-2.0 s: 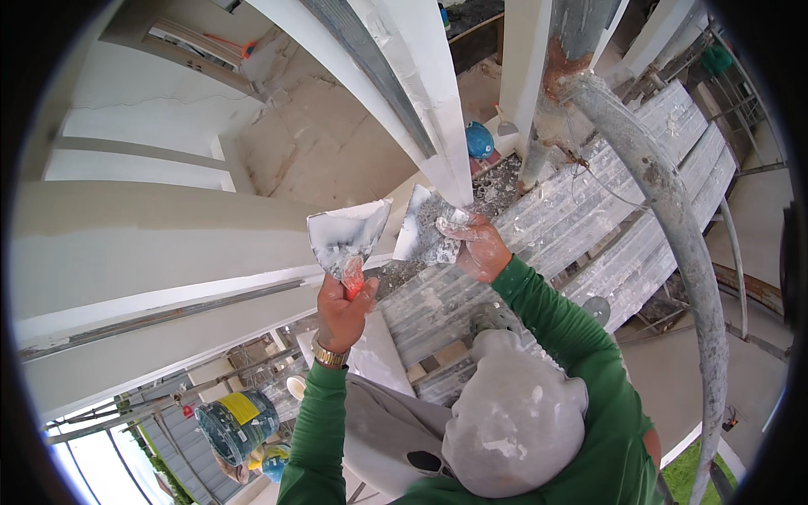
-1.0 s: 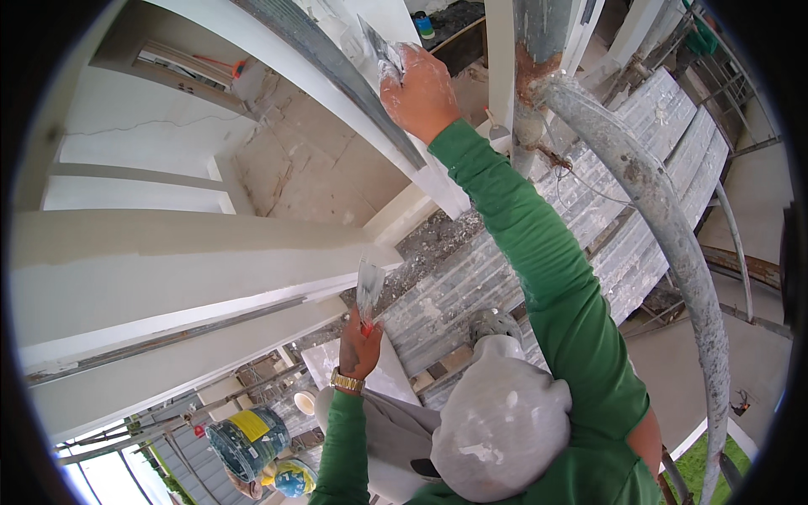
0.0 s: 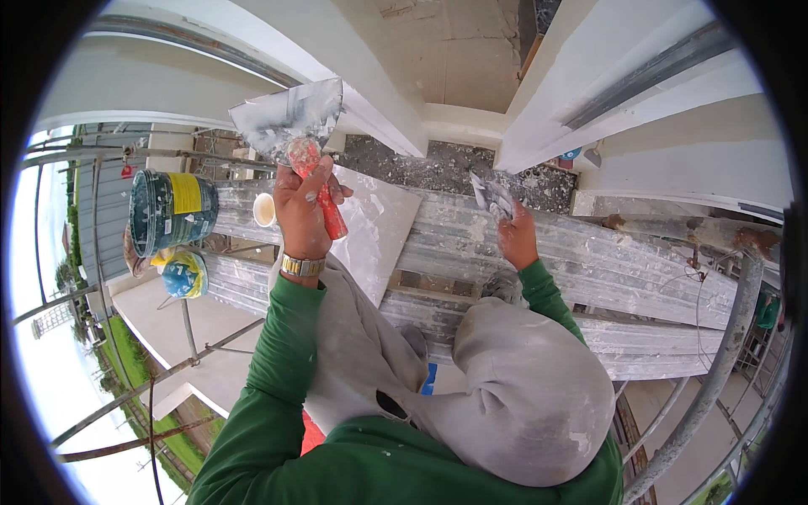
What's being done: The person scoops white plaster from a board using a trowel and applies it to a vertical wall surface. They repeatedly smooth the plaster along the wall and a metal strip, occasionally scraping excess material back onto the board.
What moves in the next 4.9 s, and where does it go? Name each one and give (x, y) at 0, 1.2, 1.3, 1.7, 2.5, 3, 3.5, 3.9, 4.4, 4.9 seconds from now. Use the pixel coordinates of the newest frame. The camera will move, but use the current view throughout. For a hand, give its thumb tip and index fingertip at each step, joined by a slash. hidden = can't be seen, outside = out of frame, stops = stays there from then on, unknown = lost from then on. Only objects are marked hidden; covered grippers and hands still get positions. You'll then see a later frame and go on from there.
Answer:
putty knife with red handle: (295, 136) (192, 306) (201, 296) (297, 202) (517, 184) (515, 169) (446, 193) (489, 183) (586, 137) (440, 163)
flat metal scraper blade: (491, 196) (318, 263) (321, 267) (410, 190) (610, 200) (645, 187) hidden hidden (671, 163) hidden
left hand: (326, 164)/(319, 163) (213, 323)/(205, 309) (222, 309)/(215, 296) (288, 234)/(293, 219) (478, 235)/(500, 198) (487, 201)/(501, 163) (434, 236)/(433, 202) (474, 227)/(476, 197) (550, 191)/(570, 143) (413, 225)/(421, 175)
right hand: (494, 215)/(494, 195) (330, 283)/(333, 281) (342, 286)/(345, 284) (427, 194)/(417, 176) (600, 234)/(612, 202) (657, 212)/(661, 190) unknown

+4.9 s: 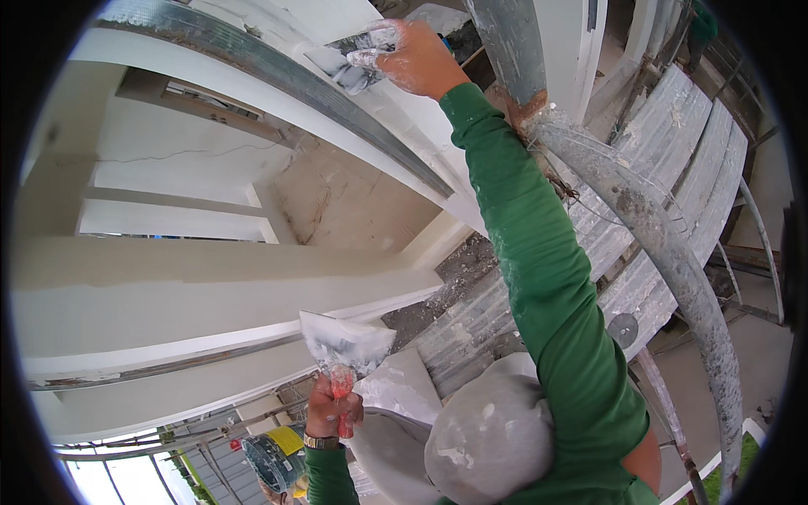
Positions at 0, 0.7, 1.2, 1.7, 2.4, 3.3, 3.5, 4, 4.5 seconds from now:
putty knife with red handle: (345, 356) (346, 361) (355, 352) (389, 286) (384, 268) (352, 271) (361, 264) (409, 301) (407, 318)
flat metal scraper blade: (350, 61) (380, 67) (390, 57) (422, 272) (426, 239) (439, 236) (428, 248) (440, 134) (408, 88)
left hand: (353, 396)/(345, 367) (355, 397)/(348, 373) (362, 392)/(354, 367) (384, 336)/(386, 296) (390, 293)/(373, 266) (369, 319)/(362, 281) (379, 320)/(366, 275) (419, 350)/(409, 316) (419, 359)/(410, 339)
right hand: (365, 57)/(368, 37) (394, 62)/(397, 48) (399, 67)/(400, 49) (420, 254)/(409, 243) (444, 242)/(437, 222) (469, 255)/(438, 234) (455, 272)/(427, 258) (437, 150)/(429, 125) (421, 103)/(421, 86)

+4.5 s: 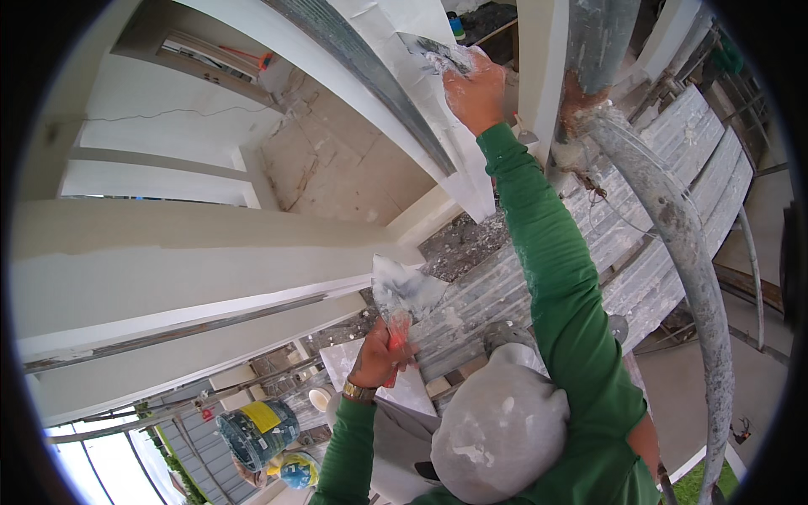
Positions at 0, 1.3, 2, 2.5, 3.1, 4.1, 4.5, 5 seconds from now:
putty knife with red handle: (401, 300) (386, 245) (328, 367) (334, 353) (283, 433) (303, 480) (311, 405) (342, 353)
flat metal scraper blade: (433, 56) (423, 170) outside (441, 96) (394, 357) (374, 405) (305, 331) (381, 359)
left hand: (413, 344)/(404, 323) (404, 313)/(393, 269) (343, 397)/(336, 388) (345, 380)/(342, 371) (300, 450)/(293, 437) (318, 494)/(311, 482) (319, 437)/(321, 417) (351, 404)/(359, 376)
right hand: (445, 73)/(448, 55) (462, 196)/(428, 176) outside (455, 106)/(452, 87) (408, 355)/(396, 356) (374, 393)/(371, 397) (328, 331)/(302, 318) (458, 368)/(380, 383)

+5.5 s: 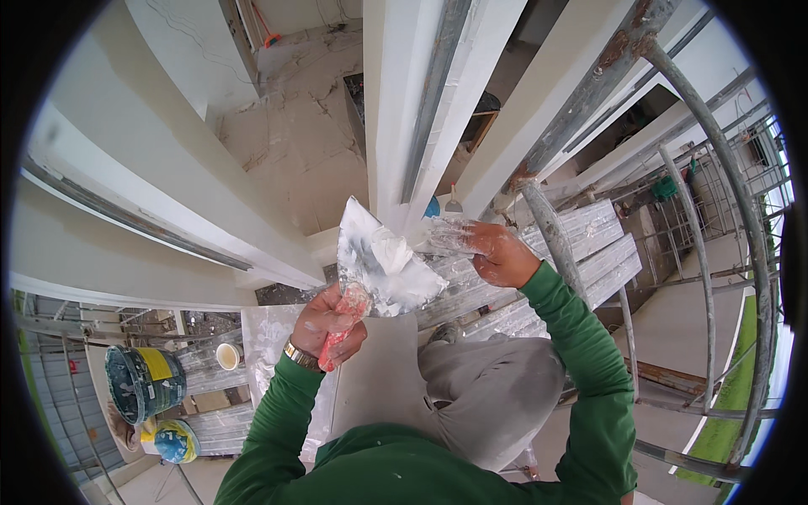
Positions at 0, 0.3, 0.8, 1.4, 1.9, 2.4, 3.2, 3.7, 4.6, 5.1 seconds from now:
putty knife with red handle: (376, 273) (371, 221) (334, 248) (313, 290) (378, 216) (355, 165) (298, 303) (289, 304) (381, 294) (366, 253)
flat metal scraper blade: (444, 237) (460, 230) (481, 126) (457, 24) (464, 159) (464, 195) (470, 50) (474, 42) (461, 248) (433, 235)
left hand: (348, 315)/(364, 289) (382, 269)/(373, 235) (335, 283)/(329, 260) (318, 322)/(312, 300) (345, 255)/(358, 239) (354, 229)/(347, 188) (308, 327)/(302, 313) (300, 329)/(295, 321) (354, 344)/(359, 323) (364, 274)/(363, 240)
right hand: (483, 251)/(450, 231) (487, 240)/(480, 221) (486, 135)/(488, 113) (435, 47)/(451, 35) (494, 202)/(486, 158) (474, 240)/(465, 200) (476, 58)/(479, 52) (480, 40)/(489, 42) (470, 238)/(464, 223) (457, 241)/(450, 228)

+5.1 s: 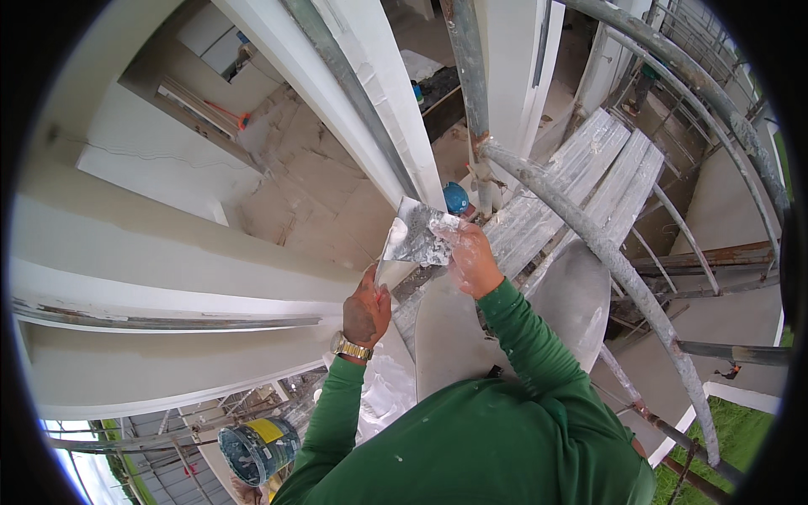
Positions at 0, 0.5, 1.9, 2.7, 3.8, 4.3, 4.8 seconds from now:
putty knife with red handle: (380, 271) (363, 327) (366, 331) (368, 380) (353, 368) (345, 334) (373, 282)
flat metal scraper blade: (419, 235) (372, 87) (402, 156) (378, 388) (315, 323) (376, 301) (393, 241)
left hand: (385, 288)/(373, 263) (373, 348)/(363, 335) (379, 356)/(375, 344) (394, 388)/(388, 382) (376, 388)/(368, 377) (365, 375)/(364, 351) (376, 301)/(356, 275)
right hand: (440, 230)/(431, 222) (370, 98)/(380, 80) (424, 153)/(408, 141) (372, 380)/(371, 380) (325, 312)/(311, 316) (409, 297)/(369, 311) (413, 236)/(397, 225)

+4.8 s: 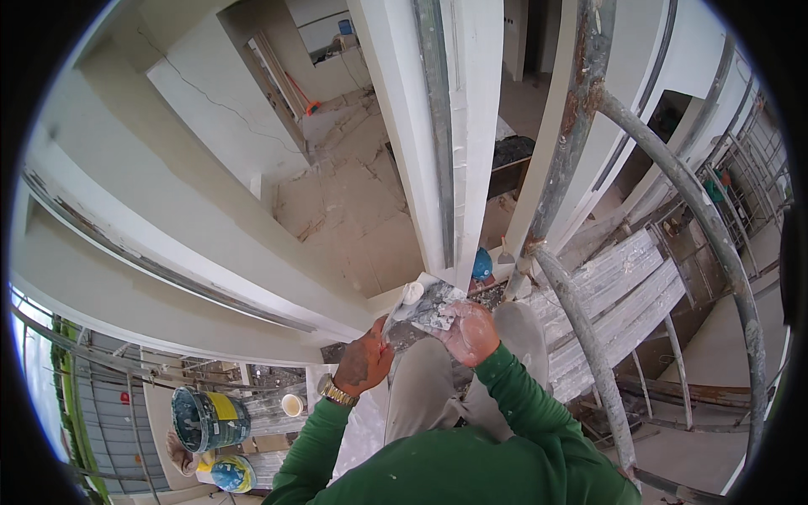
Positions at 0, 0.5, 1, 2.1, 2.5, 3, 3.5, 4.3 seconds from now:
putty knife with red handle: (395, 331) (365, 345) (352, 355) (354, 276) (381, 302) (340, 357) (341, 359) (345, 407)
flat metal scraper blade: (429, 304) (474, 93) (451, 81) (448, 265) (466, 191) (470, 84) (473, 98) (436, 244)
left hand: (391, 349)/(382, 318) (368, 376)/(364, 351) (358, 386)/(354, 364) (358, 329)/(353, 294) (383, 342)/(378, 311) (349, 386)/(342, 364) (351, 388)/(344, 366) (359, 420)/(356, 417)
right hand: (449, 307)/(439, 291) (460, 111)/(481, 86) (430, 108)/(451, 85) (463, 290)/(442, 269) (474, 208)/(472, 182) (475, 83)/(481, 80) (476, 98)/(483, 92) (447, 247)/(440, 232)

